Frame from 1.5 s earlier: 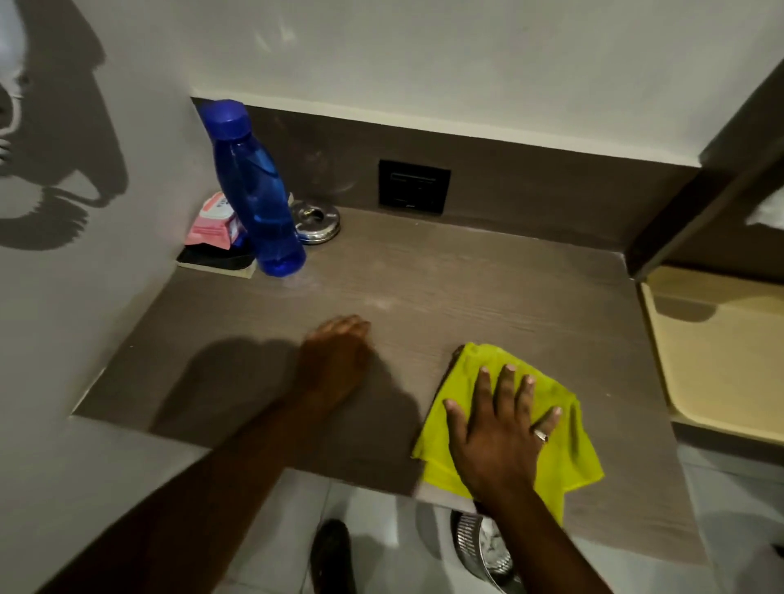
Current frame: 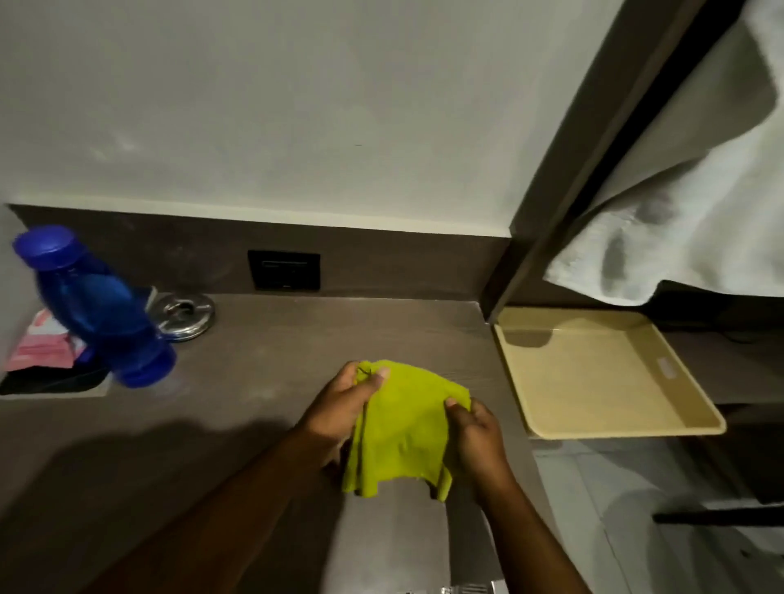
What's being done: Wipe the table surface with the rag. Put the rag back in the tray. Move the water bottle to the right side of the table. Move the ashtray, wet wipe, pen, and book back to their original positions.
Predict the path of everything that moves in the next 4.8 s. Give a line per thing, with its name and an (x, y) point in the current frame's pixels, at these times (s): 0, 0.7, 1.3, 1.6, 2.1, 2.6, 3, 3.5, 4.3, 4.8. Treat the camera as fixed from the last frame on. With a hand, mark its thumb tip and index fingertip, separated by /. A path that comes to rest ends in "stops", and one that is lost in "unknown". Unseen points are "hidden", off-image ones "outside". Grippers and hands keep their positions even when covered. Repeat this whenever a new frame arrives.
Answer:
yellow-green rag: (404, 425) (561, 386) (562, 375) stops
blue water bottle: (98, 312) (98, 312) (98, 312) (98, 312) (107, 307) (358, 301) (439, 314) (436, 337) stops
round steel ashtray: (183, 316) (183, 316) (183, 316) (183, 316) (183, 316) (183, 316) (183, 316) (183, 316) (181, 322) (195, 362)
left hand: (392, 382)/(384, 376) (544, 397)/(557, 357) (486, 382)/(468, 353) (269, 395)/(241, 371) (145, 344)/(98, 313) (371, 346)/(345, 298) (456, 353)/(434, 300) (393, 351)/(385, 321) (163, 318)/(158, 319) (178, 358)/(173, 363)
right hand: (445, 405)/(434, 403) (594, 372)/(598, 367) (527, 365)/(535, 341) (322, 324)/(343, 277) (7, 277)/(50, 243) (310, 251)/(339, 217) (433, 279)/(456, 251) (401, 216)/(441, 187) (193, 314)/(204, 327) (208, 356)/(223, 370)

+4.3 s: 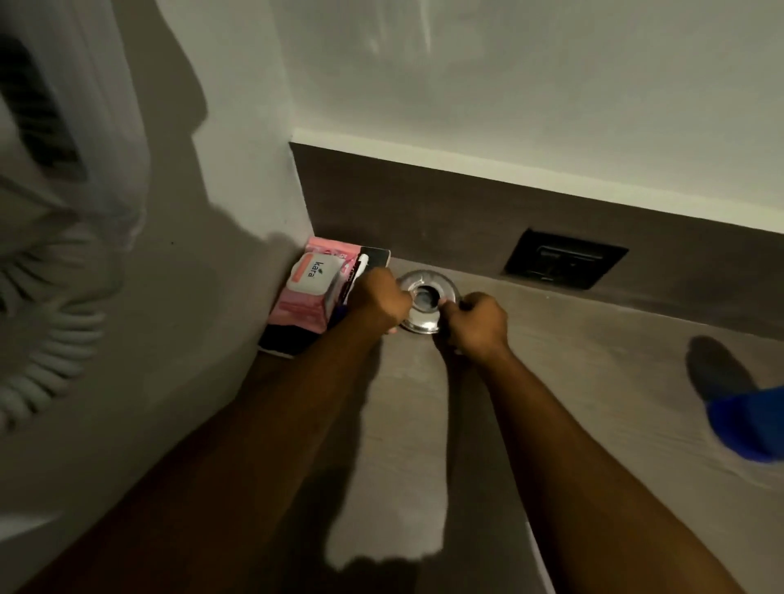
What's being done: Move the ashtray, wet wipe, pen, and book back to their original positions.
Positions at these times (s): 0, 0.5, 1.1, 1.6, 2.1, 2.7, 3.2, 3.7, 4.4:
round steel ashtray: (425, 301) (446, 359) stops
pink wet wipe pack: (314, 283) (314, 283) (325, 263) (472, 298) (606, 410) (596, 408) stops
white marker pen with blue cap: (358, 274) (358, 274) (357, 274) (546, 387) (704, 534) stops
black paperback book: (306, 323) (306, 323) (306, 323) (306, 323) (306, 323) (306, 323) (326, 301) (383, 397) (484, 548)
left hand: (409, 294)/(397, 291) (430, 350)/(419, 352) (326, 284)/(312, 280) (453, 330)/(440, 266) (589, 424)/(607, 363) (350, 341)/(333, 313) (286, 347)/(278, 318) (316, 439)/(315, 417) (408, 587)/(406, 557)
right hand: (442, 296)/(447, 312) (467, 358)/(474, 375) (352, 296)/(357, 299) (532, 418)/(541, 442) (706, 577)/outside (403, 388)/(409, 403) (335, 329)/(342, 338) (413, 461)/(411, 502) outside

